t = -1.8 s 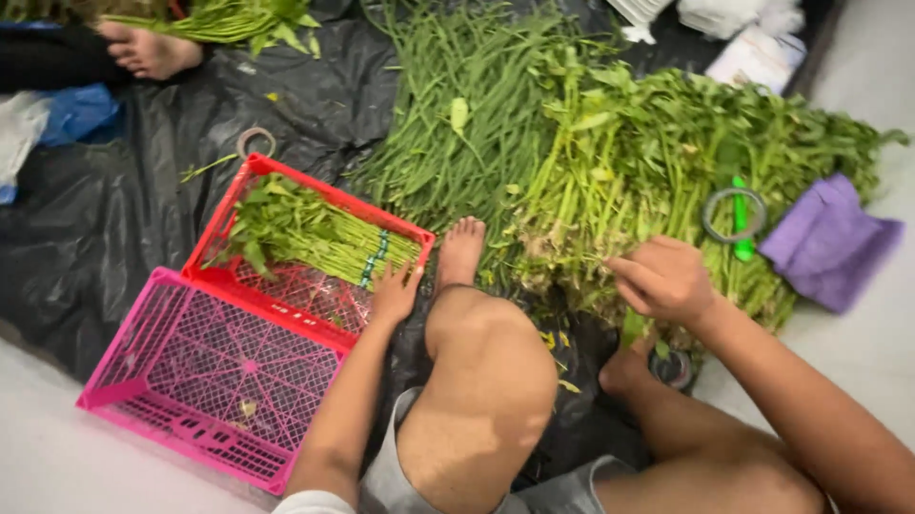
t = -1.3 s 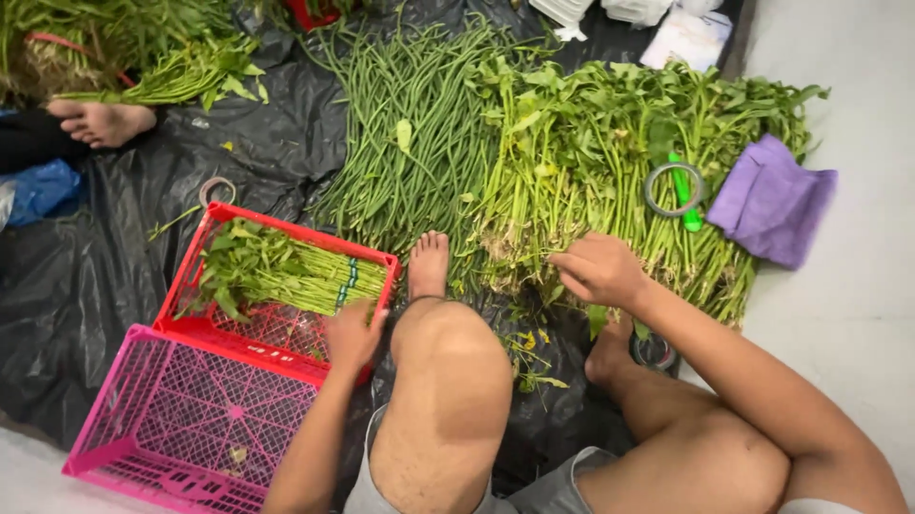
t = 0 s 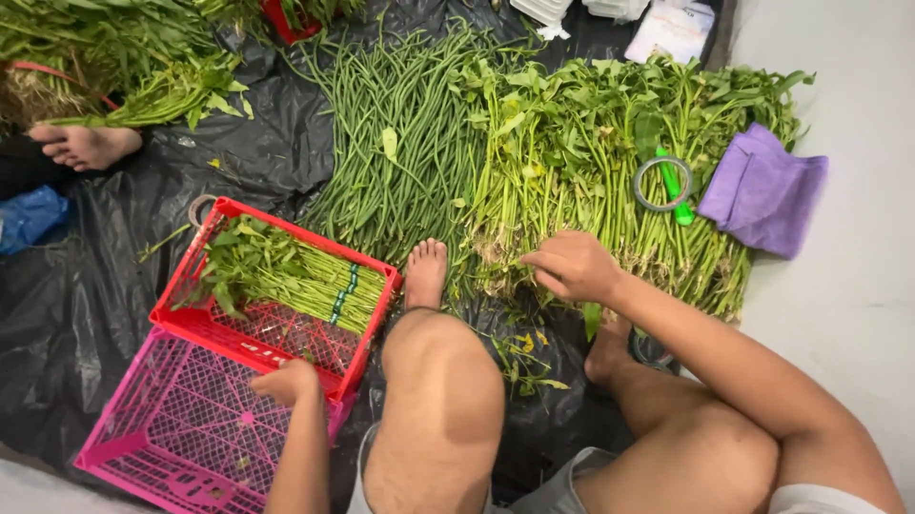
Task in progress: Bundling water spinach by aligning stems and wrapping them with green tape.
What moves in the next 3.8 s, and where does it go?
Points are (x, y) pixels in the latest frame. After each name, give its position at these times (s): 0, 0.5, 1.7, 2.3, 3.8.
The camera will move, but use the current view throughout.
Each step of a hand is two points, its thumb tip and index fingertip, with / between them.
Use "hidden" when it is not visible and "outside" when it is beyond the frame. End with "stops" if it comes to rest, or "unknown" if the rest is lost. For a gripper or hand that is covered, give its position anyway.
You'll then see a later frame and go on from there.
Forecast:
pink plastic crate: (207, 425) (278, 340) stops
roll of green tape: (662, 183) (662, 183) (731, 149) (727, 165) (727, 165)
left hand: (285, 363)/(253, 378) (457, 204)/(452, 188) (526, 230)/(518, 217) (523, 225)/(509, 228) (556, 221)/(540, 192)
right hand: (535, 258)/(524, 259) (568, 232)/(562, 225) (723, 179)/(741, 150) (611, 223)/(619, 220) (594, 231)/(615, 214)

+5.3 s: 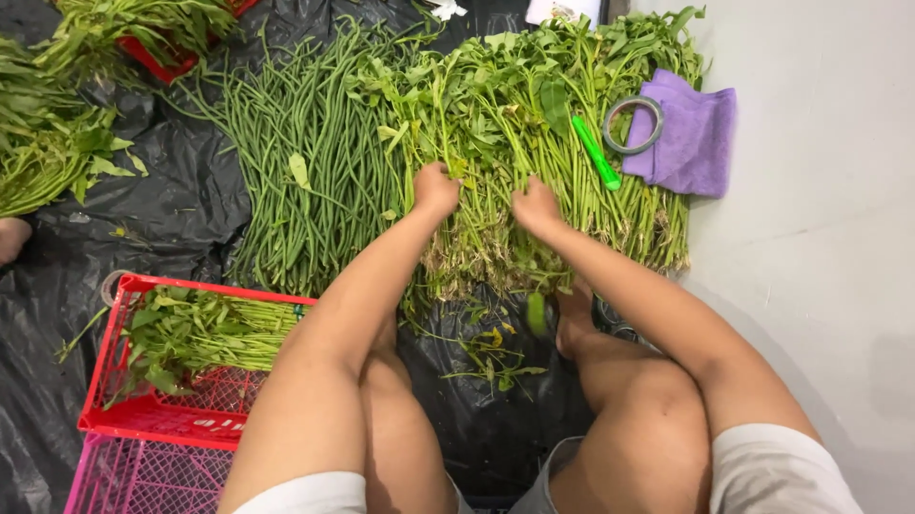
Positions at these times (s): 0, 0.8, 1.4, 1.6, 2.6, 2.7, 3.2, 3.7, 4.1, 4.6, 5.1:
bunch of water spinach: hidden hidden (482, 171) (489, 171) (468, 159) (468, 160) (472, 159) (488, 162) (499, 170) stops
left hand: (466, 185)/(452, 176) (457, 183)/(447, 180) (491, 166)/(482, 170) (518, 167)/(484, 156) (476, 172)/(473, 153) (477, 173)/(472, 152) (477, 169)/(477, 147) (498, 174)/(499, 149) (514, 180)/(508, 159) (511, 196)/(509, 164) (494, 202)/(499, 169)
right hand: (509, 193)/(524, 180) (497, 196)/(512, 194) (494, 187)/(498, 195) (491, 187)/(492, 197) (607, 154)/(596, 167) (620, 162)/(609, 173) (603, 144)/(594, 169) (557, 148)/(546, 171) (524, 150)/(521, 167) (537, 136)/(526, 145) (548, 123)/(546, 119)

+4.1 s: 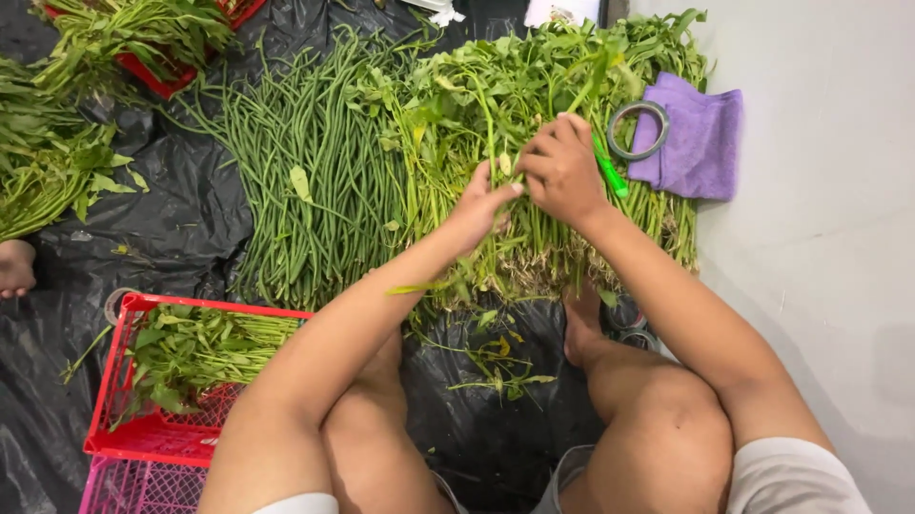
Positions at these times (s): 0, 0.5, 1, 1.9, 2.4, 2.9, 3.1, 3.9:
bunch of water spinach: (499, 174) (507, 175) (500, 178) (472, 179) (482, 178) (446, 147) (426, 123) (426, 78)
left hand: (515, 185)/(508, 162) (512, 200)/(510, 168) (495, 206)/(500, 173) (468, 162)/(477, 175) (491, 194)/(469, 189) (457, 159)/(458, 153) (433, 130)/(445, 126) (428, 109)/(438, 54)
right hand: (524, 154)/(521, 172) (538, 139)/(526, 148) (548, 126)/(546, 122) (552, 122)/(537, 109) (516, 185)/(501, 150) (531, 200)/(529, 159) (533, 197)/(532, 158) (496, 155)/(467, 164)

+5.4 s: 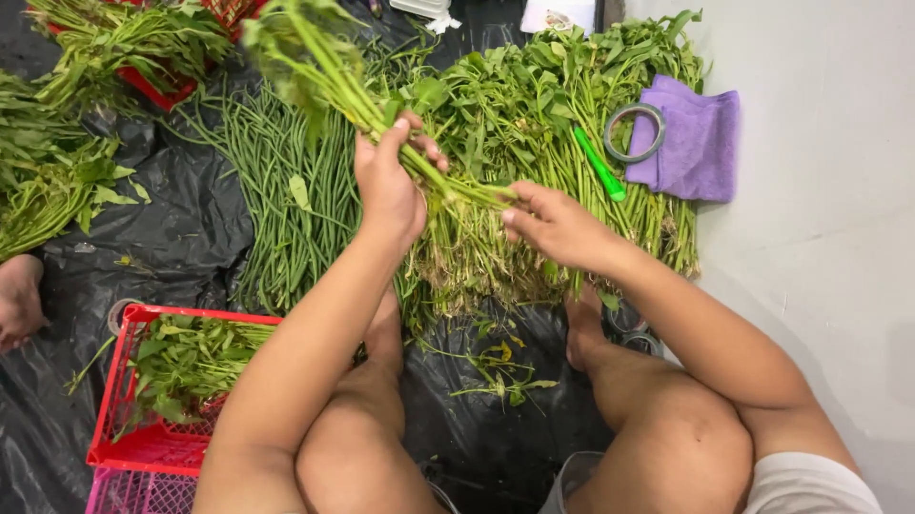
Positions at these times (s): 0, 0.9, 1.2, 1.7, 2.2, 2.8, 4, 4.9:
bunch of water spinach: (369, 114) (413, 112) (501, 147) (450, 121) (430, 121) (368, 112) (448, 129) (501, 140)
left hand: (401, 121)/(393, 113) (433, 131)/(438, 129) (521, 182)/(504, 163) (478, 146)/(479, 134) (461, 139)/(453, 122) (404, 131)/(386, 110) (487, 160)/(470, 150) (485, 222)/(530, 168)
right hand: (508, 212)/(492, 206) (556, 168)/(543, 165) (554, 151)/(538, 154) (510, 214)/(511, 182) (502, 208)/(494, 215) (550, 168)/(543, 170) (497, 222)/(498, 246) (523, 177)/(516, 160)

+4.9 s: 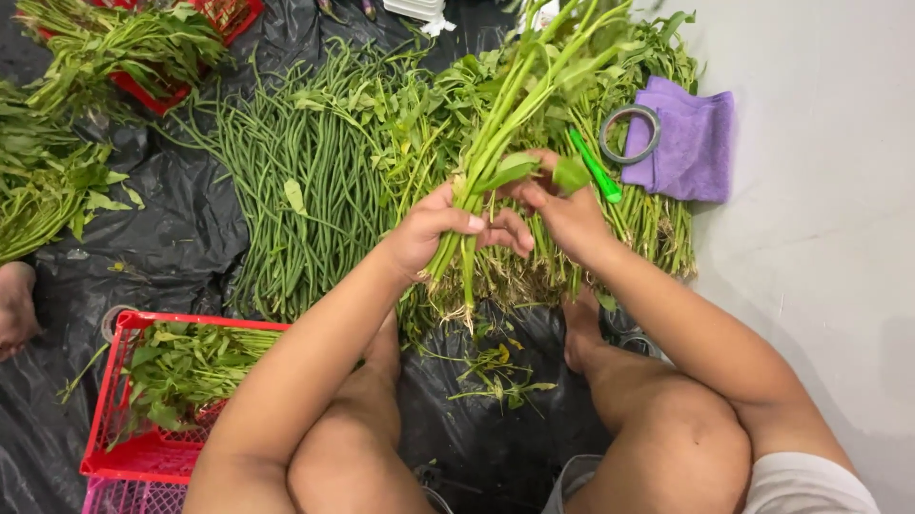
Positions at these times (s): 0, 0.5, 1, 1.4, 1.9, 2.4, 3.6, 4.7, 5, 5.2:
bunch of water spinach: (493, 143) (420, 123) (377, 123) (460, 137) (462, 136) (529, 158) (472, 140) (498, 150) (490, 143) (479, 141)
left hand: (478, 224)/(522, 170) (449, 175)/(456, 119) (417, 157)/(401, 112) (479, 178)/(481, 126) (481, 169)/(493, 145) (500, 229)/(514, 163) (487, 204)/(490, 136) (492, 233)/(492, 161) (486, 225)/(472, 156) (481, 214)/(492, 156)
right hand: (516, 179)/(509, 162) (543, 172)/(532, 173) (547, 175)/(532, 163) (519, 202)/(512, 188) (513, 212)/(511, 199) (519, 201)/(534, 202) (494, 302)/(487, 251) (534, 223)/(523, 221) (537, 220)/(525, 229) (555, 214)/(540, 222)

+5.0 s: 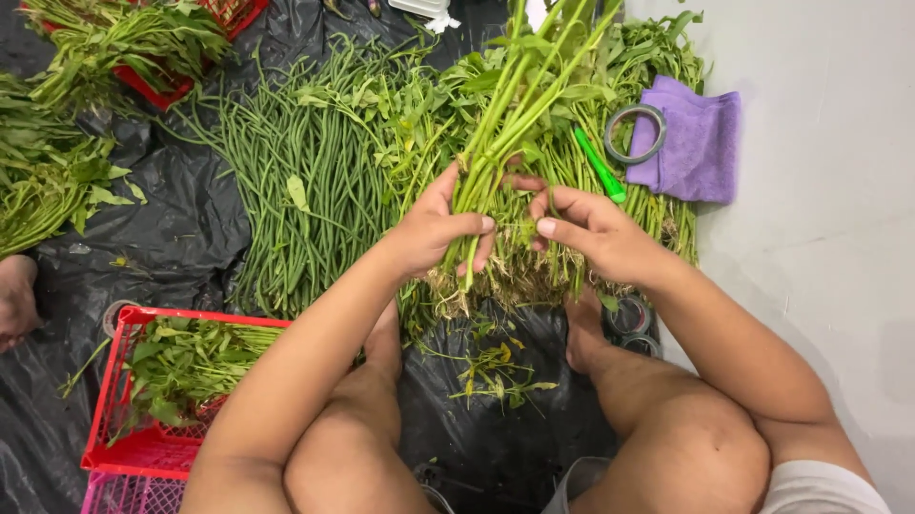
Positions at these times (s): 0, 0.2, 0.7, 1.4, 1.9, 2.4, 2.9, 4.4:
bunch of water spinach: (495, 143) (484, 140) (500, 149) (495, 142) (471, 135) (491, 138) (559, 163) (525, 215)
left hand: (489, 225)/(476, 156) (485, 214)/(497, 156) (497, 232)/(518, 175) (504, 222)/(496, 149) (483, 208)/(490, 153) (494, 213)/(503, 139) (509, 245)/(536, 173) (496, 179)/(518, 193)
right hand: (541, 221)/(528, 230) (559, 214)/(544, 223) (516, 245)/(514, 234) (539, 217)/(540, 212) (521, 251)/(514, 247) (499, 288)/(499, 285) (532, 219)/(533, 226) (543, 194)/(530, 187)

